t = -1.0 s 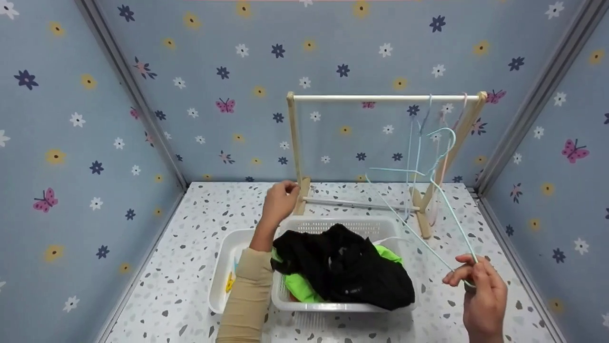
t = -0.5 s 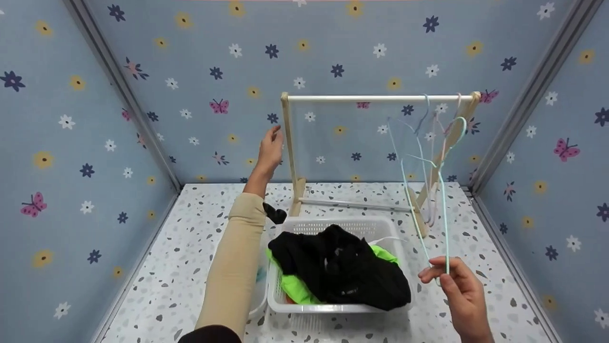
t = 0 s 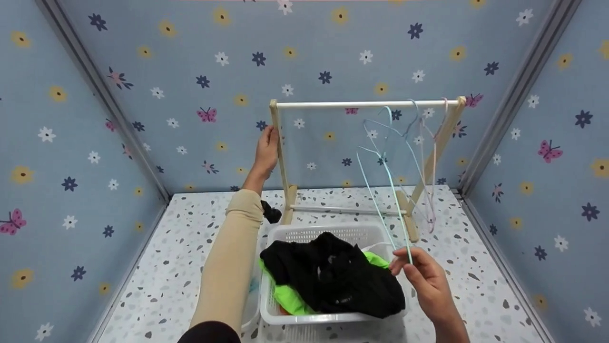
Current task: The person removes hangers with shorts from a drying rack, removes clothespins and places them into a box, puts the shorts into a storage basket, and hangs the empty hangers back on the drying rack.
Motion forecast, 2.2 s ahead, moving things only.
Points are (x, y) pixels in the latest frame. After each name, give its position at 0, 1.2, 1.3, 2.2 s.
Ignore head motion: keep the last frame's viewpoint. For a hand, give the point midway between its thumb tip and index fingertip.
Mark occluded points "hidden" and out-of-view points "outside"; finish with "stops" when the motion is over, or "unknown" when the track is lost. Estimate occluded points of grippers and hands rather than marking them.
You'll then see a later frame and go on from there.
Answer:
mint green wire hanger: (384, 181) (366, 164) stops
right hand: (393, 252) (369, 214) (368, 216) (365, 221)

